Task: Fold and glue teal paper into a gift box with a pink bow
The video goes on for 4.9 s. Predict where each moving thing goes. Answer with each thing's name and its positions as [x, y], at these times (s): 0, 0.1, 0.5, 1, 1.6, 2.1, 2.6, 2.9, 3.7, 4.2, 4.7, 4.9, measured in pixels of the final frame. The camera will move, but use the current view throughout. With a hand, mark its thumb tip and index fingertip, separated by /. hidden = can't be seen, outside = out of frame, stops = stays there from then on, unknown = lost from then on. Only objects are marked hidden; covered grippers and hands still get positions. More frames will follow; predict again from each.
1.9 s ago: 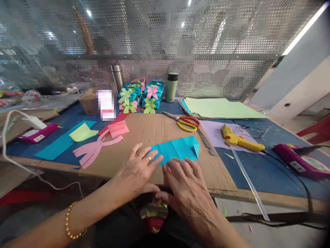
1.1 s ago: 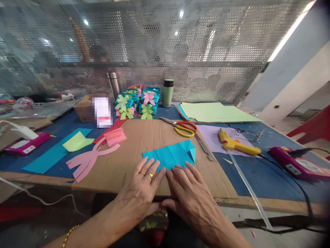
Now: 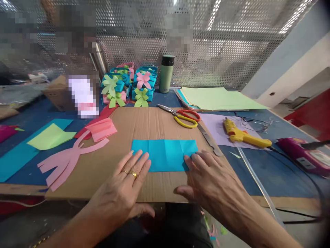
creased teal paper sheet: [165, 155] [165, 156] [165, 157] [169, 158] [165, 156] [163, 157] [156, 156] [157, 160] [169, 127] [163, 126] [163, 128] [164, 122]
left hand: [155, 214]/[152, 164] [155, 213]/[152, 163] [148, 164]/[150, 146] [168, 158]/[165, 143] [162, 154]/[164, 144] [160, 150]/[163, 144] [157, 150]/[155, 144] [155, 142]/[153, 140] unknown
right hand: [175, 190]/[188, 175] [183, 181]/[189, 171] [198, 149]/[195, 152] [190, 176]/[180, 171] [257, 164]/[243, 158] unknown

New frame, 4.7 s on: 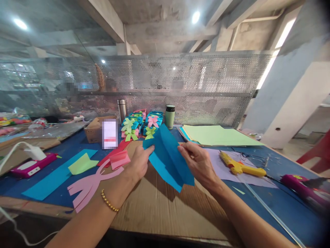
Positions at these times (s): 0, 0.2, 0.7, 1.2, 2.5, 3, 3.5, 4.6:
creased teal paper sheet: [168, 158] [168, 154] [169, 154] [167, 154] [173, 167] [168, 178] [178, 161] [171, 160]
left hand: [158, 145]/[155, 145] [159, 144]/[156, 145] [153, 139]/[150, 143] [150, 134]/[147, 137] [156, 148]/[152, 143] [157, 163]/[158, 154] [151, 134]/[153, 138] [161, 151]/[156, 145]
right hand: [178, 148]/[182, 158] [183, 144]/[185, 151] [187, 140]/[190, 147] [187, 141]/[190, 149] [191, 141]/[190, 143] [184, 148]/[184, 137] [188, 143]/[194, 150] [184, 144]/[185, 148]

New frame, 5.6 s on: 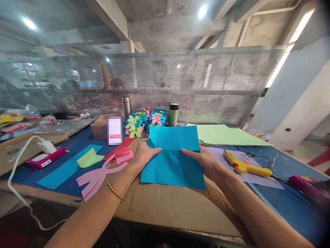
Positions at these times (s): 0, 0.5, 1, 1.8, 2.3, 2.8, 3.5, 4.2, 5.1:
creased teal paper sheet: [172, 156] [173, 156] [173, 153] [173, 156] [177, 167] [177, 170] [173, 173] [171, 174] [172, 177]
right hand: [181, 149]/[178, 144] [177, 150]/[174, 147] [177, 152]/[176, 151] [185, 151]/[187, 154] [182, 158]/[182, 156] [185, 151]/[188, 156] [173, 155]/[174, 163] [170, 168]/[170, 162] [174, 170]/[174, 167]

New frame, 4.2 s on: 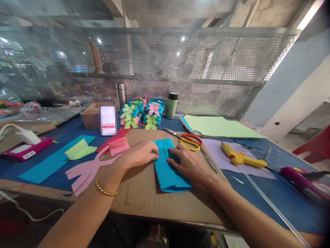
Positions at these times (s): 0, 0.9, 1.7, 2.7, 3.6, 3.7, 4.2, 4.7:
creased teal paper sheet: [169, 166] [170, 168] [167, 176] [171, 175] stops
yellow hot glue gun: [238, 158] [238, 158] [237, 158] hidden [185, 145] [182, 146] stops
left hand: [158, 158]/[159, 161] [168, 158]/[169, 157] [166, 169]/[170, 163] [167, 172]/[168, 160] [170, 172]/[169, 155] [169, 171]/[168, 155] [166, 161]/[161, 159] [160, 156]/[162, 160]
right hand: [168, 159]/[168, 154] [172, 162]/[172, 159] [267, 160]/[256, 160] unknown

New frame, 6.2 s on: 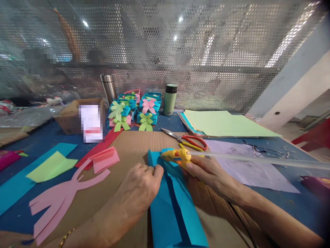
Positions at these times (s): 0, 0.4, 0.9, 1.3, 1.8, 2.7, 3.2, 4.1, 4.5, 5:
yellow hot glue gun: [180, 156] [181, 159] [198, 146] [204, 144] [205, 146] [204, 147] [178, 152] [177, 152] [179, 153] [177, 150]
left hand: [150, 175]/[157, 176] [150, 175]/[158, 176] [146, 175]/[155, 175] [159, 171]/[157, 163] [161, 171]/[158, 159] [171, 189]/[160, 168] [174, 199]/[164, 181] [172, 193]/[169, 183] [174, 198]/[170, 181] [168, 190]/[169, 183]
right hand: [185, 163]/[189, 176] [188, 164]/[189, 176] [203, 150]/[195, 163] [210, 147]/[200, 159] [211, 150]/[202, 164] [206, 157]/[191, 163] [180, 158]/[188, 172] [178, 157]/[187, 171] [181, 158]/[190, 172] [179, 154]/[189, 169]

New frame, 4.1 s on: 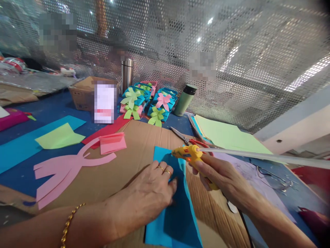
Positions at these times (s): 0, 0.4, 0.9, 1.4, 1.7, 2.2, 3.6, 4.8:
creased teal paper sheet: [174, 200] [174, 200] [174, 200] [174, 201] [174, 198] [173, 197] [172, 198] [163, 192]
yellow hot glue gun: [191, 155] [191, 156] [191, 153] [192, 154] [195, 157] [198, 144] [188, 148] [223, 149]
left hand: [173, 193]/[172, 182] [175, 197]/[173, 181] [169, 188]/[171, 182] [174, 196]/[172, 182] [176, 201]/[174, 180] [173, 190]/[168, 183] [166, 181]/[169, 177] [176, 175]/[177, 167]
right hand: [193, 160]/[197, 175] [195, 162]/[198, 177] [194, 157]/[198, 174] [195, 159]/[200, 175] [200, 162]/[203, 180] [201, 148]/[189, 154] [189, 156]/[182, 148] [230, 156]/[211, 153]

